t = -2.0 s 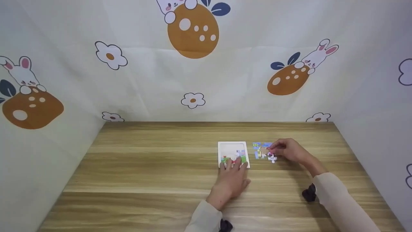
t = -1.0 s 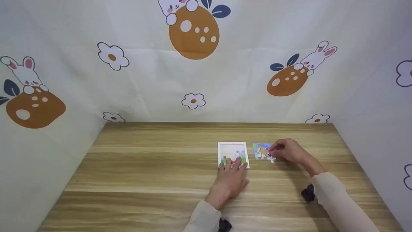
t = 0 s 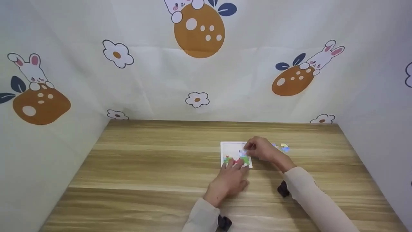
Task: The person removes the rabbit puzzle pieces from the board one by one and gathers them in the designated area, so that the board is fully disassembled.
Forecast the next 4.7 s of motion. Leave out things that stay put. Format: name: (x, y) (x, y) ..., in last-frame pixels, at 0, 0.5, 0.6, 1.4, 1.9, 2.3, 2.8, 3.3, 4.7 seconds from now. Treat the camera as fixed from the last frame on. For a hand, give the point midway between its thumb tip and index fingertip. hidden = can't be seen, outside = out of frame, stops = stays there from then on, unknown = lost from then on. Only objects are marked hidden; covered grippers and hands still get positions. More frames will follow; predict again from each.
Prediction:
light blue edge puzzle piece: (243, 153) (243, 153) (243, 154) (243, 153) (244, 154) (243, 154) (246, 146) (261, 149) (286, 155)
right hand: (243, 153) (242, 155) (242, 154) (244, 152) (245, 152) (244, 155) (247, 147) (262, 149) (286, 156)

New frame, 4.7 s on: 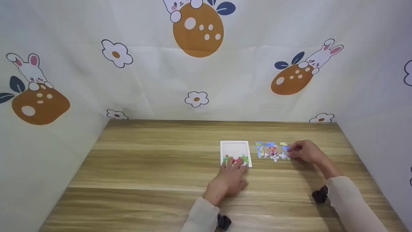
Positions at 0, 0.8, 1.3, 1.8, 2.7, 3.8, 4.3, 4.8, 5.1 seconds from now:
green and red corner puzzle piece: (227, 159) (227, 159) (227, 159) (227, 159) (228, 159) (228, 159) (239, 155) (260, 161) (264, 164)
right hand: (285, 155) (274, 150) (243, 147) (230, 151) (227, 156) (226, 157) (238, 151) (258, 158) (261, 161)

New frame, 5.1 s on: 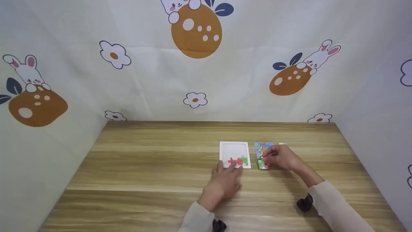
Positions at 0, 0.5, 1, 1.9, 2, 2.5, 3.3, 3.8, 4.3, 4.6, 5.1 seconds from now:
right hand: (260, 161) (261, 164) (260, 166) (260, 166) (260, 165) (252, 158) (233, 155) (234, 159) stops

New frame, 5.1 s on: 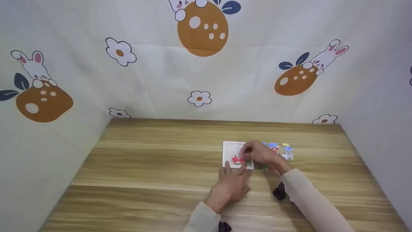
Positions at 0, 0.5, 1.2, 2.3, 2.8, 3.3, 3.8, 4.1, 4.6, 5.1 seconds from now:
red edge puzzle piece: (238, 159) (252, 154) (273, 162) (276, 166) stops
right hand: (239, 158) (252, 153) (274, 162) (278, 168) (273, 164) (259, 158) (249, 158) (245, 160) stops

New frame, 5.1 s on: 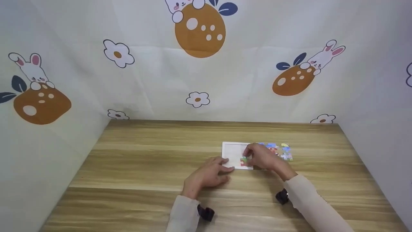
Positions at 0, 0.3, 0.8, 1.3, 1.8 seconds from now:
mostly green corner puzzle piece: (245, 162) (245, 161) (251, 160) (275, 160) (286, 165)
right hand: (242, 162) (243, 161) (250, 157) (271, 159) (285, 162)

